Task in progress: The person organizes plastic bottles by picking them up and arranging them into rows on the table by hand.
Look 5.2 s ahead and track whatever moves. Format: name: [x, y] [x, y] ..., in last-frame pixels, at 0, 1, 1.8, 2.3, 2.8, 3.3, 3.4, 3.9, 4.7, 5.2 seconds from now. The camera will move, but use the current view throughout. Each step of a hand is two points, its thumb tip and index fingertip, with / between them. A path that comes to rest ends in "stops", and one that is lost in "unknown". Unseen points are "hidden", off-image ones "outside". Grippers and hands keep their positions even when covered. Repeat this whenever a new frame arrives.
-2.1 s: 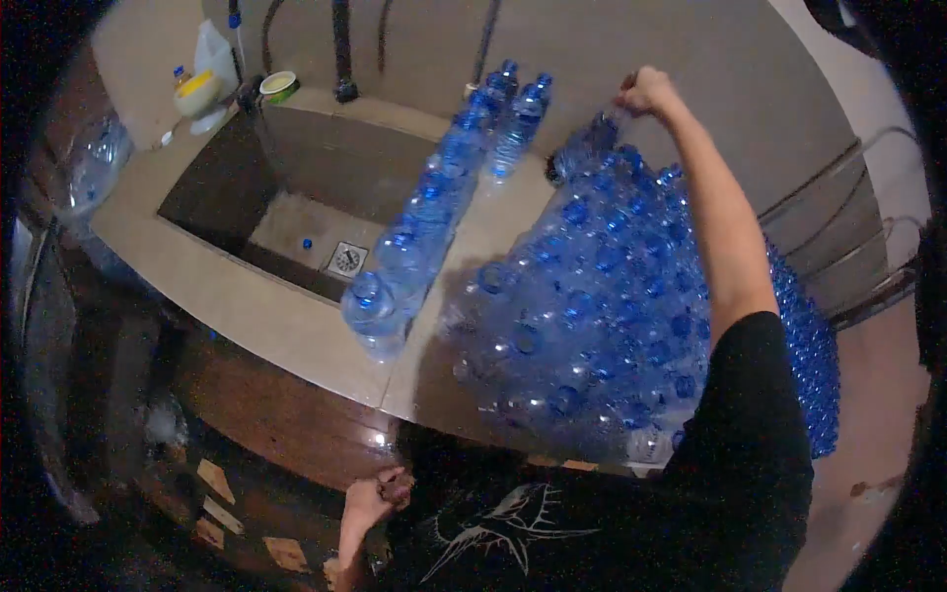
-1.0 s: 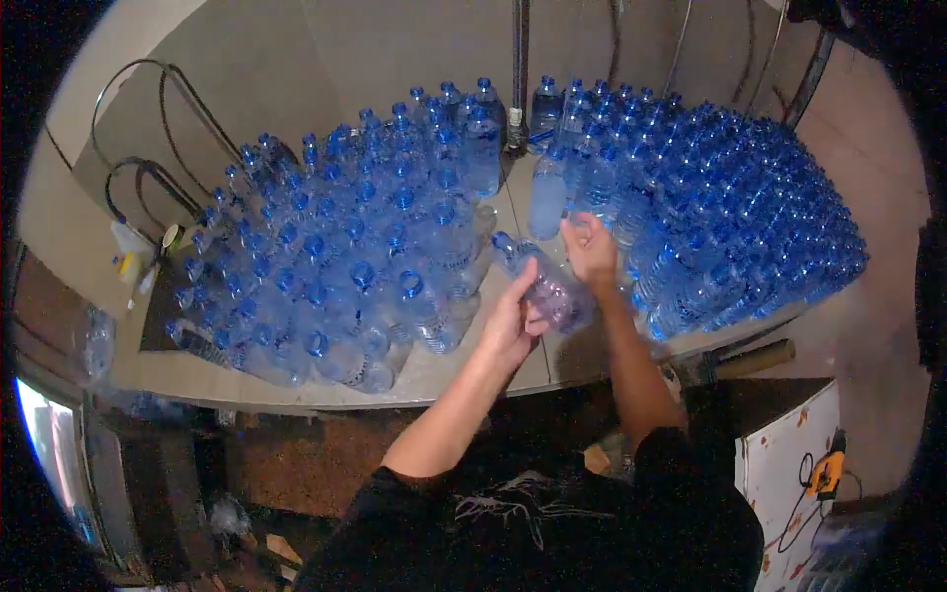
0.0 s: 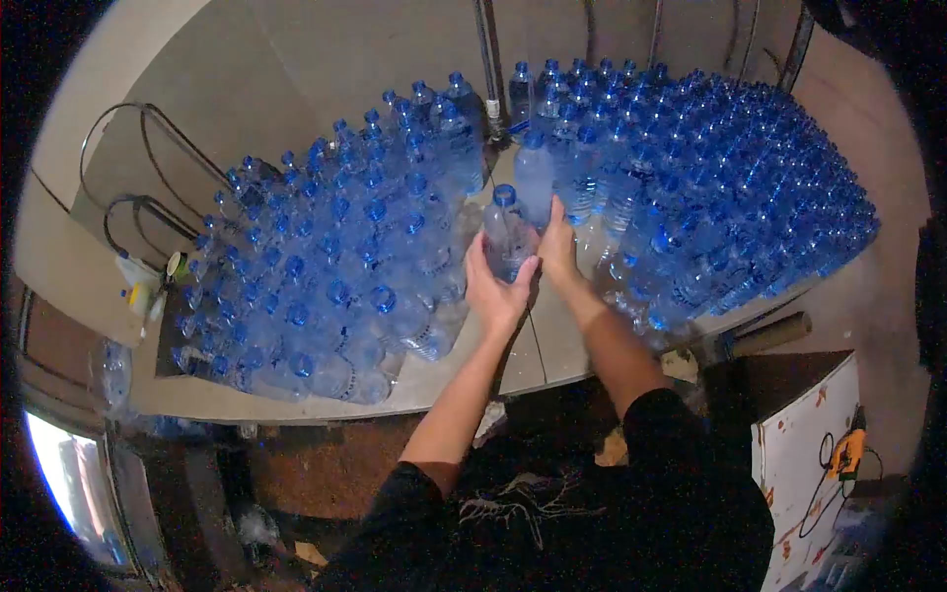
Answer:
clear blue plastic bottle: [534, 178] [535, 181] [561, 225] [519, 235] [197, 151] [244, 217] [243, 226] stops
clear blue plastic bottle: [507, 237] [499, 228] [529, 185] [532, 191] [532, 191] [532, 191] [532, 191] [532, 191] [532, 191] [539, 178]
clear blue plastic bottle: hidden hidden hidden hidden hidden hidden hidden [275, 198] [538, 311] [492, 232]
left hand: [532, 260]/[481, 234] [517, 257]/[474, 238] [533, 223]/[498, 197] [418, 439]/[424, 417] [344, 482]/[345, 478] [339, 525]/[336, 522] [344, 522]/[348, 519] [343, 493]/[345, 490] [555, 347]/[518, 302] [515, 263]/[471, 243]
right hand: [528, 224]/[557, 197] [521, 227]/[553, 200] [570, 203]/[596, 168] [535, 181]/[552, 166] [190, 77]/[202, 71] [234, 201]/[246, 184] [230, 202]/[244, 181] [264, 161]/[272, 144] [562, 245]/[573, 217] [520, 239]/[550, 204]

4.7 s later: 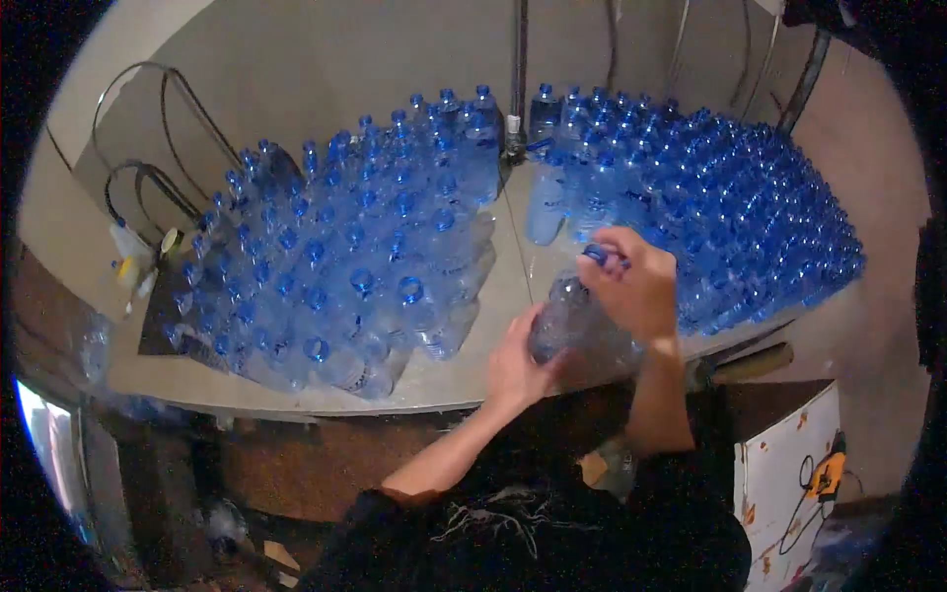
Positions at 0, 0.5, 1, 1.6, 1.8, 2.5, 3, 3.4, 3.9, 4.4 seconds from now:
clear blue plastic bottle: [546, 203] [553, 196] [548, 198] [550, 199] [550, 196] [575, 241] [575, 239] [562, 247] [316, 61] [270, 217]
clear blue plastic bottle: [567, 312] [518, 238] [515, 239] [514, 237] [514, 237] [542, 200] stops
left hand: [566, 353]/[534, 308] [529, 272]/[488, 249] [530, 269]/[491, 247] [533, 269]/[490, 247] [532, 268]/[491, 246] [551, 237]/[522, 210] [543, 244]/[513, 210] [476, 427]/[480, 400] [309, 456]/[308, 439] [270, 471]/[267, 457]
right hand: [588, 255]/[599, 232] [530, 251]/[561, 221] [535, 239]/[567, 214] [530, 237]/[570, 209] [530, 237]/[568, 212] [558, 277]/[597, 247] [593, 212]/[616, 190] [571, 207]/[590, 191] [264, 0]/[280, 3] [242, 194]/[255, 180]

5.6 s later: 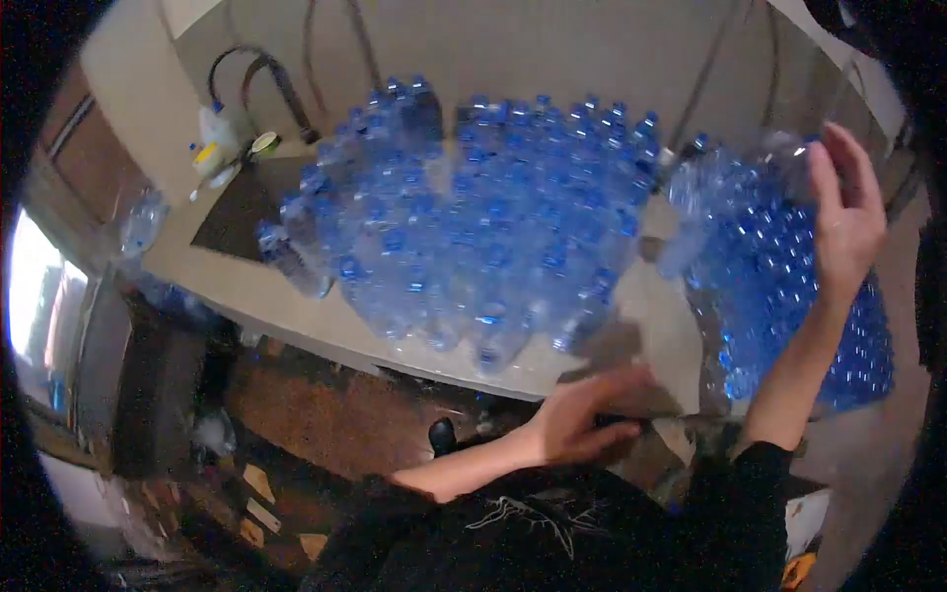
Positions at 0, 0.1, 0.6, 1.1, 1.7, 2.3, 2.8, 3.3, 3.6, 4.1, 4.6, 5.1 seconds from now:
clear blue plastic bottle: [687, 244] [687, 244] [687, 244] [686, 237] [690, 239] [693, 239] [699, 290] [716, 292] [715, 280] [403, 39] [348, 178] [334, 180]
clear blue plastic bottle: [767, 166] [743, 270] [659, 274] [649, 268] [651, 270] [656, 270] [679, 237] [680, 246] stops
left hand: [627, 430]/[639, 374] [683, 394]/[679, 329] [673, 311]/[651, 275] [669, 301]/[639, 267] [669, 301]/[638, 267] [669, 299]/[641, 266] [687, 271]/[669, 237] [676, 318]/[667, 282] [599, 431]/[602, 409] [367, 408]/[370, 382] [298, 387]/[298, 367] [311, 386]/[313, 365]
right hand: [811, 143]/[822, 122] [796, 226]/[809, 199] [683, 280]/[712, 268] [666, 272]/[701, 259] [667, 268]/[703, 257] [665, 271]/[698, 258] [674, 315]/[712, 297] [732, 269]/[747, 256] [737, 241]/[751, 229] outside [347, 141]/[368, 131] [381, 150]/[380, 137]

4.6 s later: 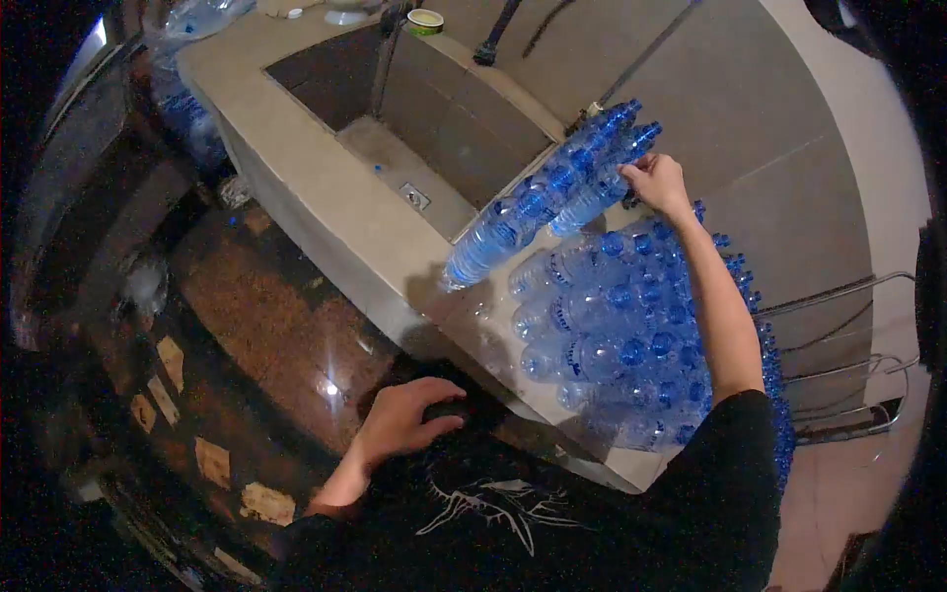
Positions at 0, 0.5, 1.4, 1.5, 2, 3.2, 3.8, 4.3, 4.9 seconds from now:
clear blue plastic bottle: [717, 394] [717, 394] [717, 394] [717, 394] [717, 394] [724, 393] [724, 409] [738, 447] [746, 447]
clear blue plastic bottle: hidden [640, 256] [749, 491] [743, 489] [742, 467] [741, 433] [743, 422] [750, 414] [744, 422]
left hand: [459, 422]/[460, 393] [479, 426]/[481, 398] outside/[736, 579] outside/[739, 574] [706, 463]/[714, 435] [710, 433]/[710, 402] [711, 423]/[713, 396] [718, 417]/[722, 389] [644, 507]/[650, 496]
right hand: [618, 169]/[635, 174] [671, 238]/[670, 217] [796, 479]/[803, 467] [783, 479]/[789, 468] [748, 441]/[748, 436] [702, 399]/[723, 403] [700, 417]/[720, 418] [727, 457]/[743, 456] [769, 435]/[775, 432]

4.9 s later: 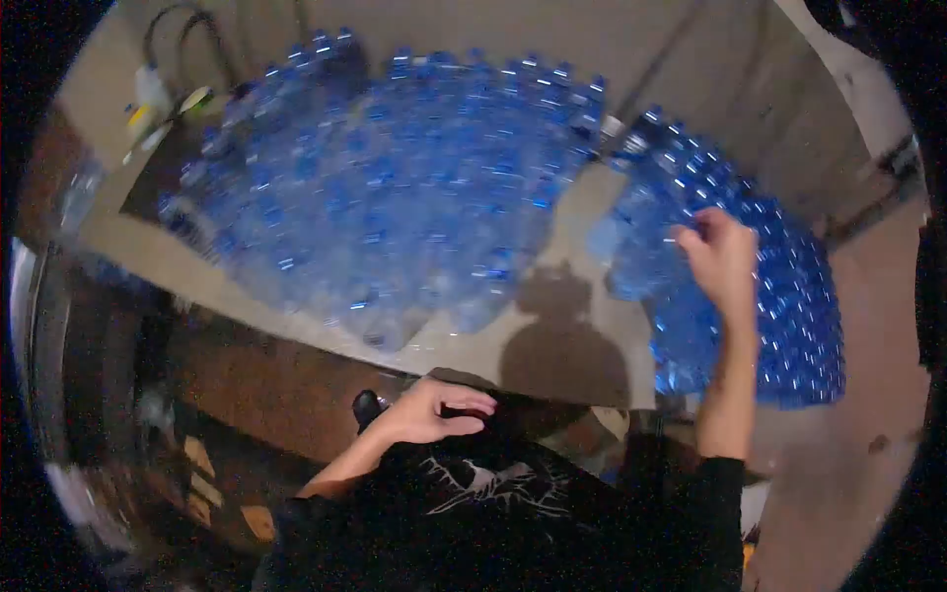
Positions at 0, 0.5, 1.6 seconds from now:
clear blue plastic bottle: [645, 266] [273, 5] [176, 183]
left hand: [482, 421]/[492, 402] [217, 321]/[216, 312] [223, 324]/[222, 311]
right hand: [682, 227]/[700, 219] outside [189, 132]/[204, 108]

